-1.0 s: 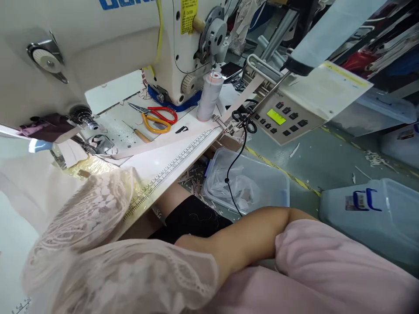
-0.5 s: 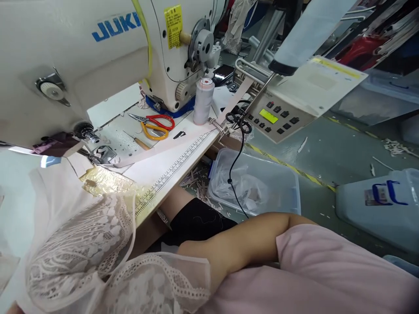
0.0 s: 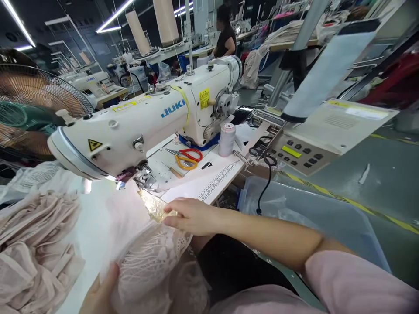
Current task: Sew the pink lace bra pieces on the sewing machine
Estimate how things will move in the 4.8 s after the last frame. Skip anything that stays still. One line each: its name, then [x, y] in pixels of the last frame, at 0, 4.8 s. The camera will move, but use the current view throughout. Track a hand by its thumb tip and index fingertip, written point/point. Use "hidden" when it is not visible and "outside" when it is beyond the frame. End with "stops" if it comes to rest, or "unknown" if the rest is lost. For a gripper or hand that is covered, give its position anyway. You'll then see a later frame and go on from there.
pink lace bra piece: [147, 257] [160, 230]
left hand: [121, 253]/[115, 237] [147, 215]/[160, 217]
right hand: [165, 226]/[167, 222] [158, 247]/[155, 249]

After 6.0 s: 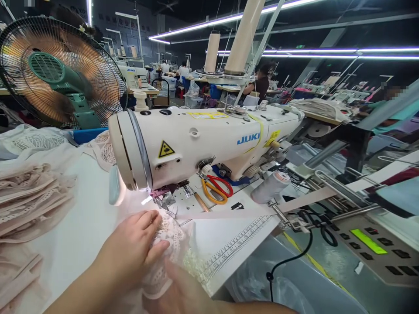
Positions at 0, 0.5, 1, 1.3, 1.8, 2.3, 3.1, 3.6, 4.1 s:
pink lace bra piece: [162, 257] [153, 259] [147, 256] [137, 267] [140, 278] [142, 269] [138, 265] [134, 255] [135, 268]
left hand: [164, 239]/[162, 218] [159, 226]/[153, 207] [147, 240]/[150, 217] [126, 233]/[154, 229] [153, 249]/[160, 237] [145, 242]/[161, 240] [142, 227]/[158, 222] [136, 214]/[152, 208] [153, 242]/[153, 243]
right hand: [166, 258]/[122, 276] [158, 263]/[144, 268] unknown

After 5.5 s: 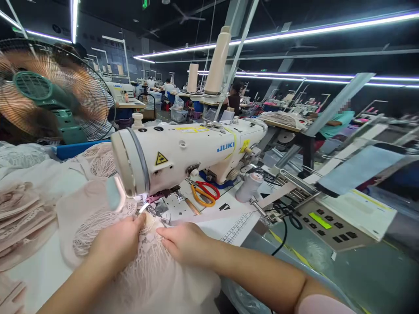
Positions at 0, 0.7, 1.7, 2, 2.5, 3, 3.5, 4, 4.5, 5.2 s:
pink lace bra piece: [144, 253] [142, 253] [134, 239] [130, 228] [129, 221] [143, 220] [128, 221] [117, 211] [105, 205] [99, 193]
left hand: [130, 230]/[143, 215] [132, 225]/[134, 226] [120, 254]/[119, 213] [118, 232]/[115, 201] [114, 216]/[106, 195] unknown
right hand: [163, 242]/[157, 236] [165, 243]/[162, 235] [164, 238]/[160, 232] [171, 242]/[154, 219] [178, 248]/[158, 227] [185, 255]/[179, 250] [188, 259]/[181, 253] [175, 247]/[167, 239] [173, 241]/[162, 232] [171, 243]/[157, 223]

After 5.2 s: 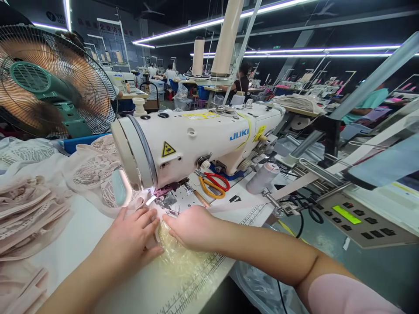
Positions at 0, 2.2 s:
pink lace bra piece: [105, 188] [90, 155]
right hand: [181, 236]/[165, 215] [176, 236]/[169, 234]

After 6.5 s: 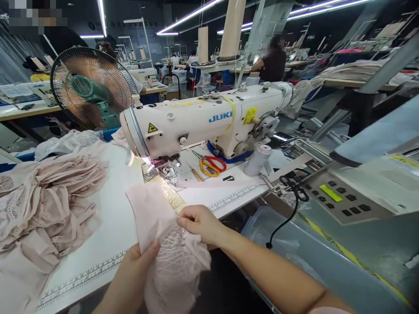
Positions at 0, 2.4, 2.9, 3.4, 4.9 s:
pink lace bra piece: [172, 249] [181, 234] [173, 225] [164, 214] [156, 214]
left hand: [165, 239]/[166, 238] [163, 193]/[163, 183] [167, 199]/[165, 204] [166, 197]/[169, 202] [166, 190]/[163, 186]

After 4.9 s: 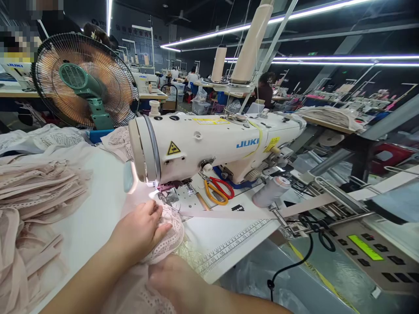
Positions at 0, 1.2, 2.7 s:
pink lace bra piece: [151, 257] [144, 276] [146, 256]
left hand: [167, 222]/[161, 212] [160, 244]/[160, 240] [149, 220]/[162, 219]

